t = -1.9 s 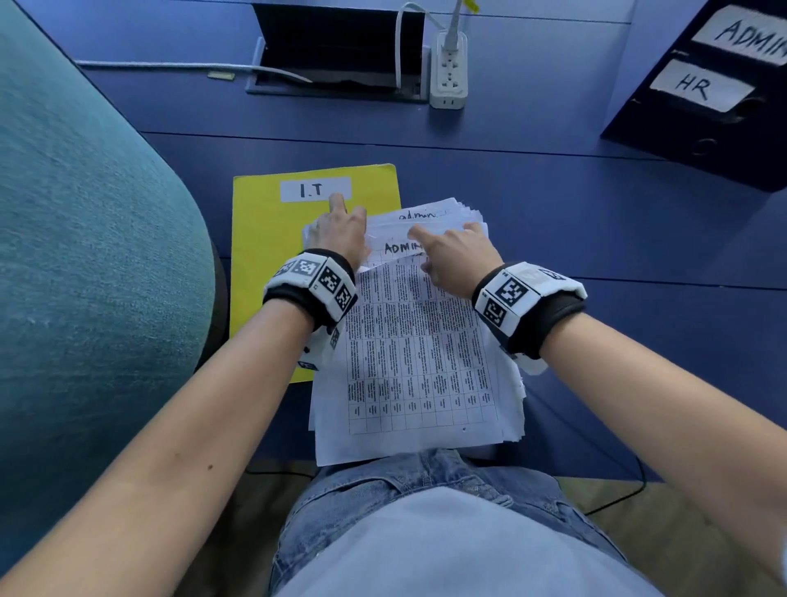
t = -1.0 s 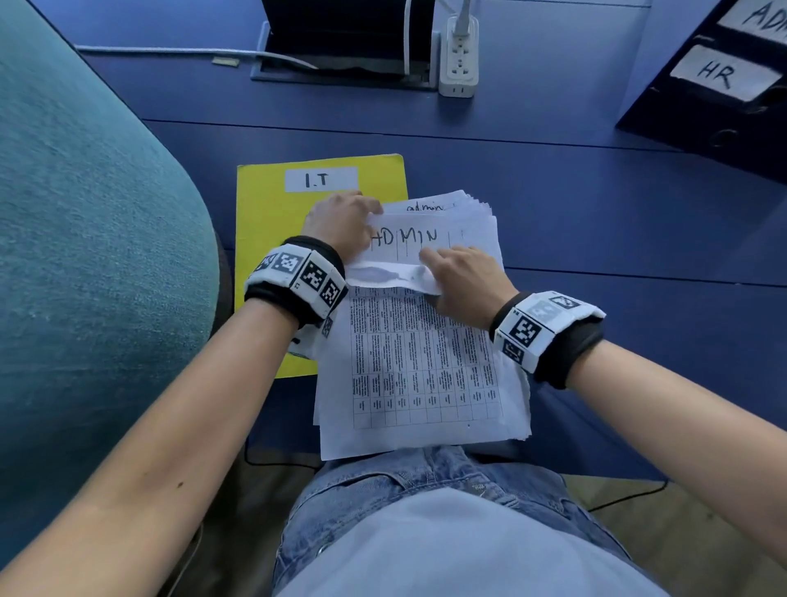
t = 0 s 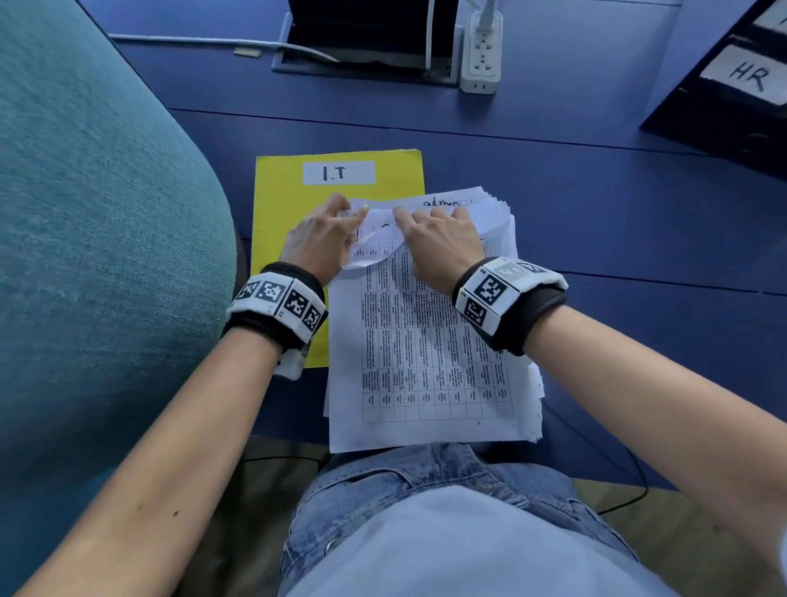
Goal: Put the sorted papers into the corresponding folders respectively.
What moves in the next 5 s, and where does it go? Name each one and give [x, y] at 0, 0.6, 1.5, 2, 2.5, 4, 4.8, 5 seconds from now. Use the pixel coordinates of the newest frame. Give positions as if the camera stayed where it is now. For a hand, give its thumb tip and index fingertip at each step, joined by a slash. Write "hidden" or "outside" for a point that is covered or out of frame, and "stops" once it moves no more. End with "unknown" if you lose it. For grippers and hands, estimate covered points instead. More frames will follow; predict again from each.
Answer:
printed sheets marked Admin: [430, 335] [425, 337] [411, 337] [408, 335] [411, 342] [408, 342] [397, 224] [397, 149]
left hand: [352, 229]/[367, 203] [382, 236]/[358, 259] [378, 239]/[379, 244] [376, 229]/[369, 237] [368, 238]/[363, 234] [340, 196]/[345, 215] [387, 195]/[376, 206] [356, 155]/[348, 153]
right hand: [423, 235]/[402, 204] [439, 258]/[417, 227] [410, 265]/[406, 261] [410, 243]/[398, 201] [436, 302]/[405, 243] [438, 300]/[408, 275] [470, 137]/[460, 133] [516, 88]/[625, 40]

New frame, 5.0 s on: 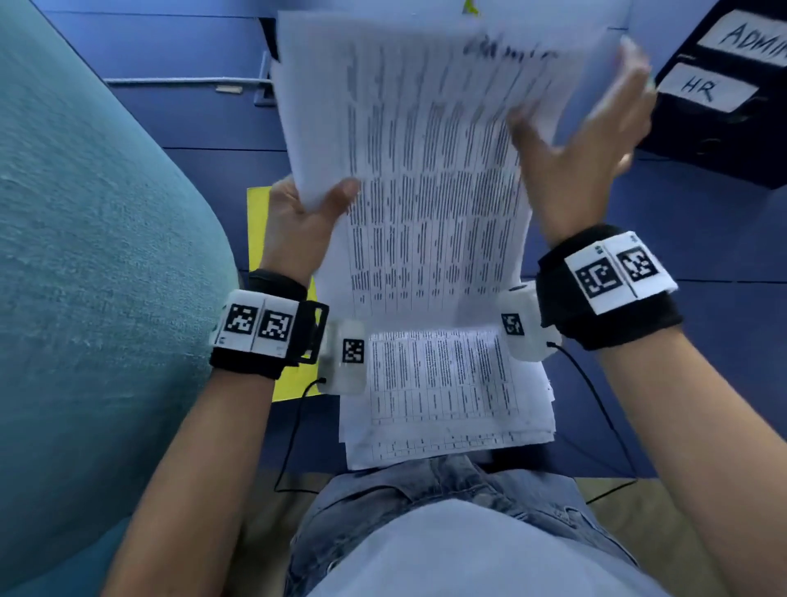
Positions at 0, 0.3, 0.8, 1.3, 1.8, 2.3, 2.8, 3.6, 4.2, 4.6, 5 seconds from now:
printed sheets marked Admin: [424, 179] [445, 82] [458, 134] [580, 263] [625, 297] [702, 288] [750, 293] [771, 287] stops
printed sheets marked HR: [440, 363] [440, 363] [440, 363] [440, 363] [440, 363] [440, 363] [440, 363] [493, 333] [439, 340] [428, 345] [435, 363]
left hand: [357, 182]/[351, 181] [362, 89]/[351, 72] [422, 151]/[419, 123] [562, 267]/[561, 219] [616, 294]/[605, 258] [652, 320]/[617, 252] [651, 320]/[619, 250] [438, 218]/[428, 209] [383, 247]/[367, 207] [390, 239]/[386, 252] [403, 205]/[384, 238]
right hand: [504, 113]/[596, 66] [580, 68]/[588, 63] [614, 127]/[641, 121] [731, 258]/[726, 242] [640, 315]/[641, 269] [705, 306]/[717, 269] [760, 300]/[759, 266] [534, 240]/[515, 245] [431, 291]/[427, 287] [440, 274]/[446, 211] [447, 301]/[420, 285]

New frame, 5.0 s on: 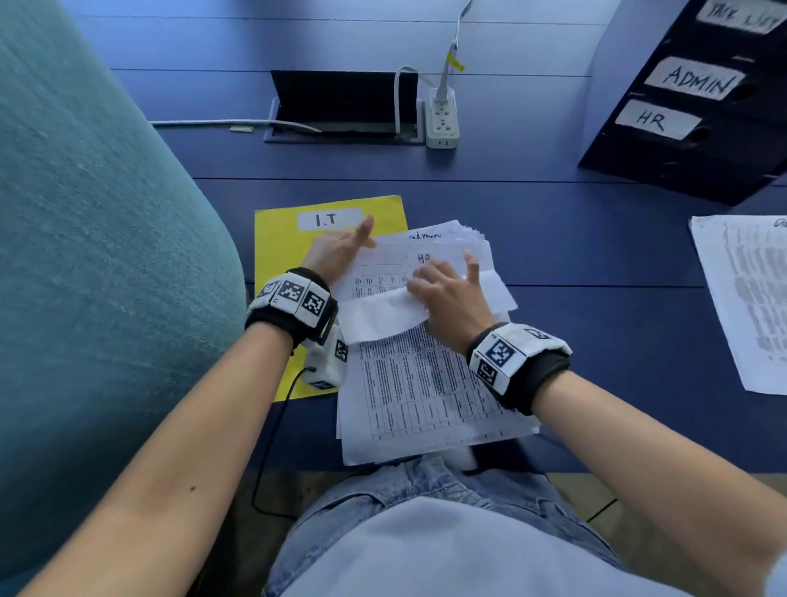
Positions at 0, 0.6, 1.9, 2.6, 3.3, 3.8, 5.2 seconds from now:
left hand: [394, 215]/[379, 251] [355, 245]/[365, 241] [338, 241]/[347, 237] [373, 272]/[373, 273] [345, 248]/[356, 239] [377, 209]/[378, 256] [370, 271]/[368, 269]
right hand: [438, 306]/[413, 292] [415, 276]/[414, 272] [409, 291]/[407, 301] [420, 298]/[396, 263] [424, 316]/[401, 303] [437, 310]/[414, 285] [412, 307]/[399, 251]

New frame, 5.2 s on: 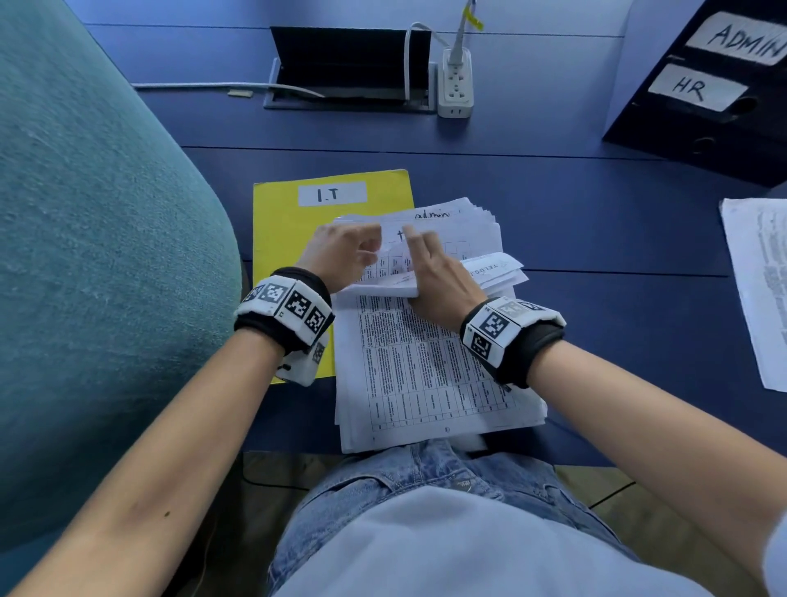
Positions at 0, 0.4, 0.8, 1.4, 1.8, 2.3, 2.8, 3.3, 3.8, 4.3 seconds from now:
printed sheets marked Admin: [765, 289] [765, 289] [765, 289] [765, 289] [765, 289] [765, 289] [765, 289] [765, 289] [765, 289] [781, 285]
printed sheets marked HR: [428, 347] [430, 347] [432, 338] [433, 343] [437, 324] [433, 207] [445, 170] [597, 161] [635, 295] [642, 290]
left hand: [372, 251]/[370, 249] [375, 230]/[360, 224] [360, 240]/[362, 234] [382, 207]/[378, 239] [329, 186]/[375, 183] [359, 154]/[348, 141] [392, 156]/[361, 122] [549, 143]/[537, 108] [592, 256]/[574, 218] [672, 313]/[630, 243]
right hand: [415, 291]/[403, 231] [428, 302]/[406, 270] [430, 258]/[412, 255] [447, 270]/[438, 276] [456, 235]/[446, 237] [519, 137]/[575, 119] [542, 134]/[549, 127] [711, 139]/[764, 98] [714, 294]/[700, 272] [771, 306]/[754, 273]

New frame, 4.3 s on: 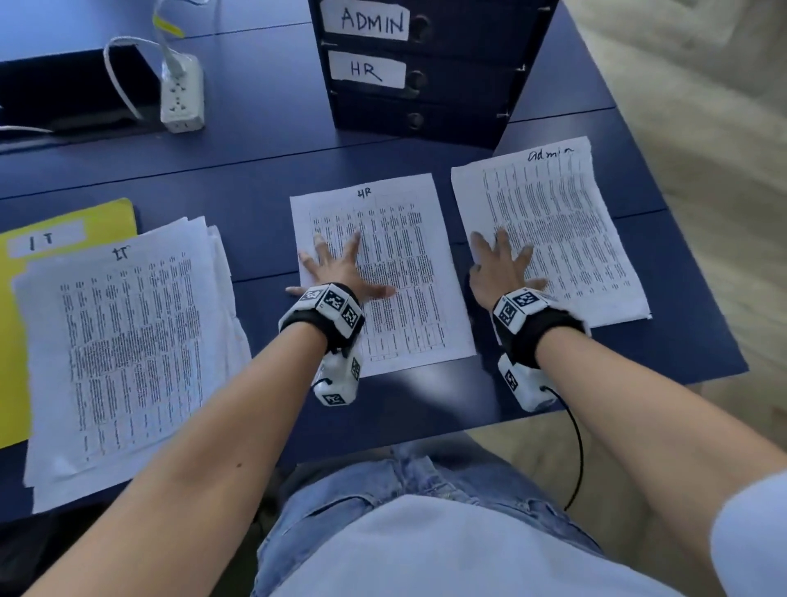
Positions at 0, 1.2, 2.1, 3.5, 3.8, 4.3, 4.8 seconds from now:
printed sheets marked Admin: [551, 234] [545, 206] stops
printed sheets marked IT: [133, 351] [133, 351] [111, 359] [71, 380] [108, 378] [107, 380] [98, 383]
left hand: [397, 292]/[358, 231] [162, 216]/[159, 217] [68, 263]/[79, 263] [50, 272]/[23, 308] [76, 279]/[80, 261] [42, 286]/[68, 272] [34, 286]/[46, 261]
right hand: [482, 267]/[474, 237] [231, 233]/[231, 212] [136, 302]/[147, 287] [122, 299]/[119, 279] [113, 318]/[109, 314] [127, 321]/[120, 317] [124, 315]/[122, 319]

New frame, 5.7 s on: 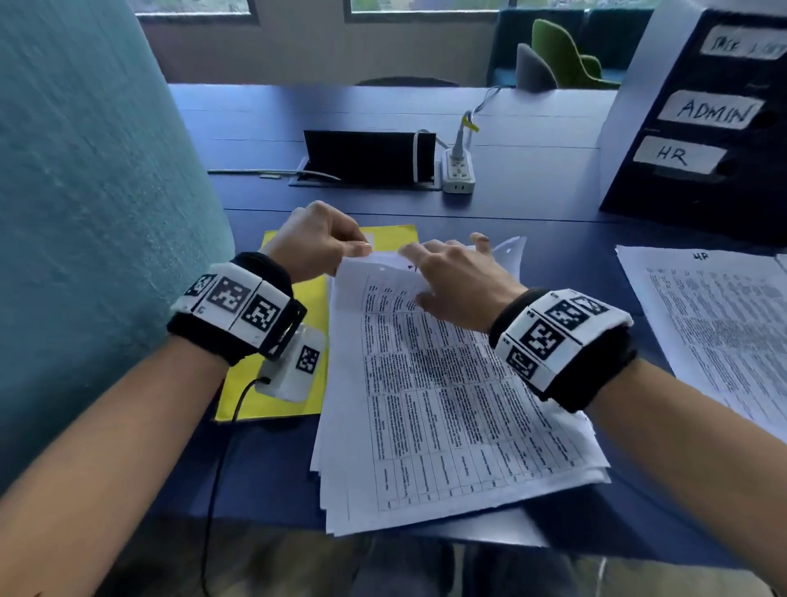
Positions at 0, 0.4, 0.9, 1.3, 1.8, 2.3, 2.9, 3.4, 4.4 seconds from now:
printed sheets marked IT: [449, 375] [452, 378] [451, 409] [454, 410] [464, 415] [470, 400] [468, 388] [471, 389] [479, 397]
left hand: [371, 249]/[369, 256] [361, 249]/[365, 256] [356, 266]/[358, 259] [360, 266]/[367, 263] [363, 278]/[363, 284] [371, 253]/[370, 268] [391, 255]/[387, 264] [389, 247]/[408, 258] [410, 215]/[409, 254]
right hand: [421, 286]/[405, 253] [423, 292]/[404, 247] [410, 322]/[380, 253] [409, 306]/[370, 266] [432, 305]/[436, 303] [425, 291]/[425, 295] [421, 300]/[390, 244] [417, 286]/[398, 252] [447, 292]/[443, 282]

